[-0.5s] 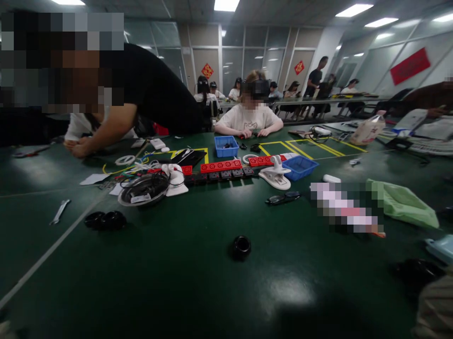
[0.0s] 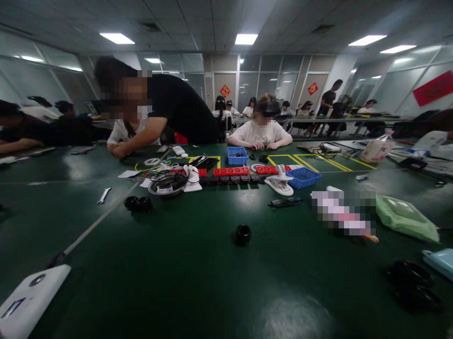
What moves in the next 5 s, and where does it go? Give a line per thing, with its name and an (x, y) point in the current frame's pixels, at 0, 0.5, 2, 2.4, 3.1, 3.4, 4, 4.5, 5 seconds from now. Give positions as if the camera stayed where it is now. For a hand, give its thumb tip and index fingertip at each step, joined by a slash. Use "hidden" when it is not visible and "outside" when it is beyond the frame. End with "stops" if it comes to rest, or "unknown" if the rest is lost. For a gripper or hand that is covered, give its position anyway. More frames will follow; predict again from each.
black plastic cable gland: (243, 234) (243, 234) (240, 235) (239, 238) (240, 233) (239, 240) (241, 236) (242, 238) (241, 244)

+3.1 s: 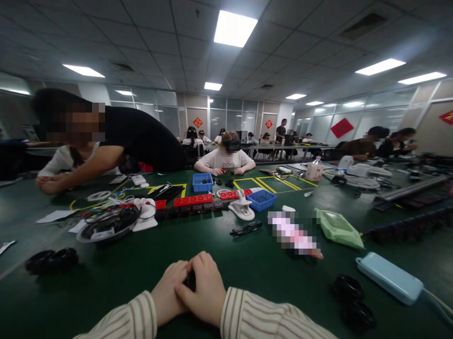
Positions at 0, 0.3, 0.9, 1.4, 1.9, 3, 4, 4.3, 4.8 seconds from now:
black plastic cable gland: (190, 280) (187, 290) (191, 283) (190, 287) (189, 295) (188, 289) (189, 284) (185, 290) (190, 286)
left hand: (196, 302)/(199, 273) (191, 300)/(194, 285) (193, 297)/(192, 283) (193, 300)/(196, 280) (191, 302)/(194, 287) (195, 303)/(195, 283) (191, 299)/(197, 281) (189, 300)/(192, 288) (193, 305)/(200, 279)
right hand: (180, 288)/(189, 275) (183, 297)/(182, 283) (182, 290)/(187, 278) (181, 300)/(184, 276) (190, 302)/(181, 293) (178, 302)/(186, 276) (184, 290)/(190, 276) (189, 300)/(183, 295) (182, 292)/(190, 276)

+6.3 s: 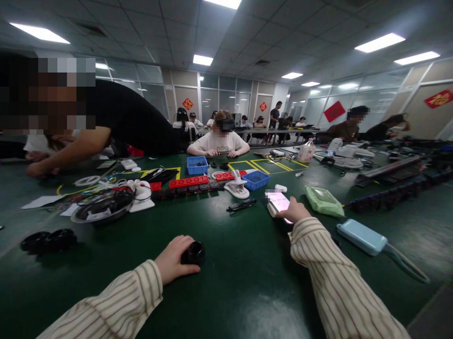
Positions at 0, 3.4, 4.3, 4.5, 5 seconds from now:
smartphone in pink case: (280, 204) (284, 194) (282, 208) stops
left hand: (200, 268)/(198, 250) (194, 260)/(193, 242) (195, 263)/(198, 248) (189, 263)/(193, 251) (192, 262)/(190, 249)
right hand: (276, 214)/(290, 201) (280, 208)/(300, 194) (176, 257)/(183, 243) (183, 258)/(183, 246) (181, 254)/(187, 240)

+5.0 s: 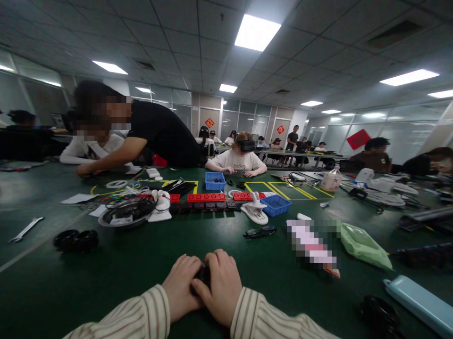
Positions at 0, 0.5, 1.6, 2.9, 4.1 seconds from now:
black plastic cable gland: (202, 276) (200, 285) (200, 280) (36, 267) (42, 261)
black plastic ring nut: hidden hidden hidden (212, 264) outside
left hand: (205, 294)/(204, 277) (200, 295)/(207, 271) (200, 294)/(205, 274) (60, 261)/(31, 269) (25, 251)/outside
right hand: (196, 282)/(204, 266) (197, 297)/(198, 268) (197, 287)/(201, 270) (209, 268)/(212, 259) (212, 261)/(213, 250)

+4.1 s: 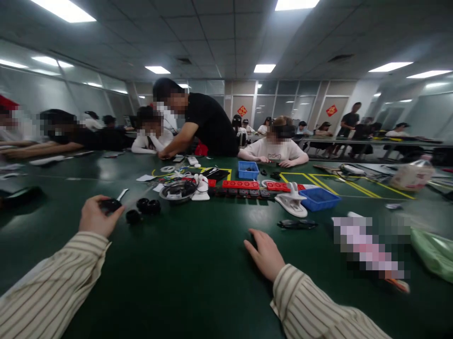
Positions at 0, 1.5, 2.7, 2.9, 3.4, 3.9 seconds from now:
black plastic cable gland: outside outside (281, 285) (232, 253) (234, 218) (234, 226)
left hand: (124, 208)/(109, 198) (220, 273)/(226, 245) (265, 312)/(268, 258) (233, 264)/(238, 247) (234, 230)/(233, 225) (234, 239)/(237, 226)
right hand: (246, 240)/(247, 231) (254, 230)/(253, 223) (274, 283)/(279, 271) (231, 258)/(239, 248) (226, 221)/(234, 218) (232, 229)/(229, 218)

